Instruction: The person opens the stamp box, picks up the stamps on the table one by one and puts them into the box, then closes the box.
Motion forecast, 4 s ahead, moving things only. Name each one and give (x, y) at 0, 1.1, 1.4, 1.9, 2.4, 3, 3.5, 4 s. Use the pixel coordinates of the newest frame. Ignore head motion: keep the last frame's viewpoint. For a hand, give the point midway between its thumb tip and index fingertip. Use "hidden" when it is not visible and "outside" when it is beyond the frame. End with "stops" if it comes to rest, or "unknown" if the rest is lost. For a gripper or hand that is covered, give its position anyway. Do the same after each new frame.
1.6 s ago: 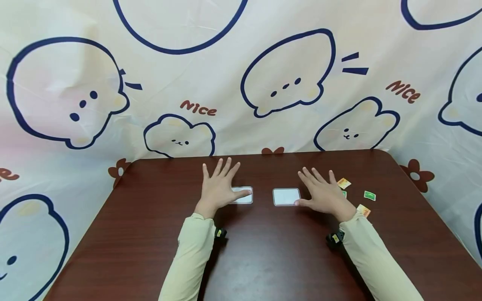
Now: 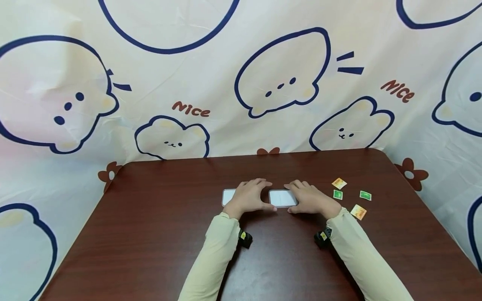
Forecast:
clear plastic box lid: (283, 198) (282, 197) (282, 198) (282, 198) (283, 199) (284, 199) (288, 211) (289, 226)
right hand: (281, 197) (280, 197) (280, 198) (280, 198) (280, 198) (283, 201) (286, 212) (287, 227)

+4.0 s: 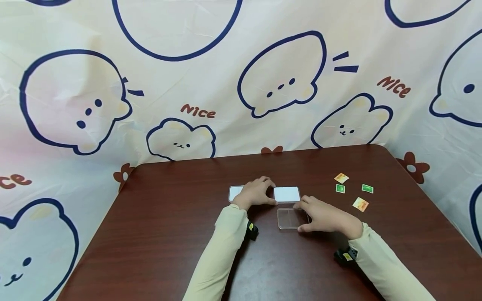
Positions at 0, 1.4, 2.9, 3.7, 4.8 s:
left hand: (272, 194) (245, 188) (227, 194) stops
right hand: (291, 219) (285, 218) (249, 192) (240, 194) (242, 195)

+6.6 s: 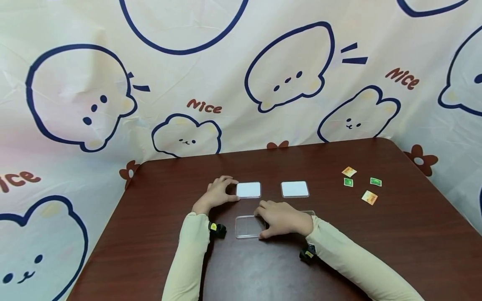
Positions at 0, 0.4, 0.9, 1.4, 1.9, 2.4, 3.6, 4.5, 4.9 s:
left hand: (234, 190) (235, 190) (234, 190) (236, 183) (254, 176) (275, 180) (283, 186) stops
right hand: (252, 227) (252, 228) (251, 224) (268, 204) (298, 190) (327, 186) (364, 194) (362, 198) (362, 199)

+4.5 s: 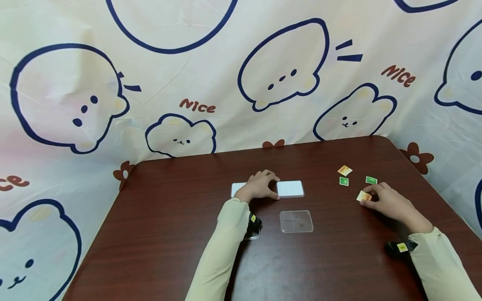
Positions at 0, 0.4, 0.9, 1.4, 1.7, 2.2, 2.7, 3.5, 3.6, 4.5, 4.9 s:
orange and cream stamp: (364, 196) (364, 197) (363, 197) (348, 191) (336, 191) (319, 187) (305, 185) (289, 187) stops
right hand: (358, 197) (357, 198) (356, 199) (340, 191) (330, 191) (312, 188) (298, 185) (282, 188) (281, 188) (279, 188) (286, 184)

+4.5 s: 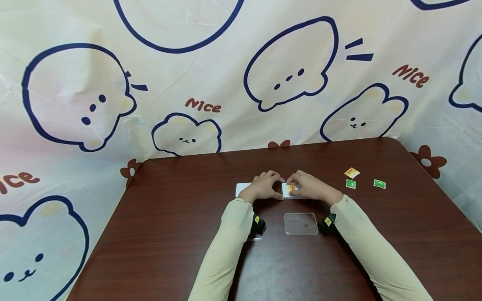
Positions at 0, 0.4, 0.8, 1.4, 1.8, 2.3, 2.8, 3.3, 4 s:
right hand: (284, 189) (291, 185) (311, 178) (337, 172) (349, 171) (351, 172) (349, 172) (349, 172) (353, 175)

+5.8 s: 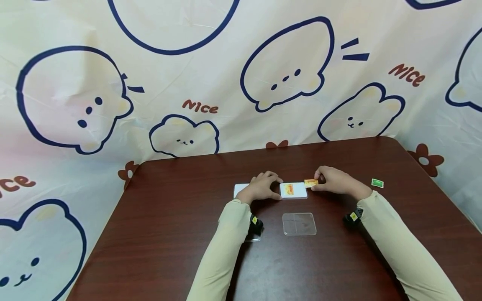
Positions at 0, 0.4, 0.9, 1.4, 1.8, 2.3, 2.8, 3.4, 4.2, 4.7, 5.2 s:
orange and cream stamp: (311, 183) (304, 186) (304, 187) (304, 187) (305, 189) (305, 190) (305, 190) (305, 190) (304, 189) stops
right hand: (310, 185) (303, 188) (302, 189) (304, 189) (306, 190) (304, 190) (300, 191) (300, 191) (299, 189) stops

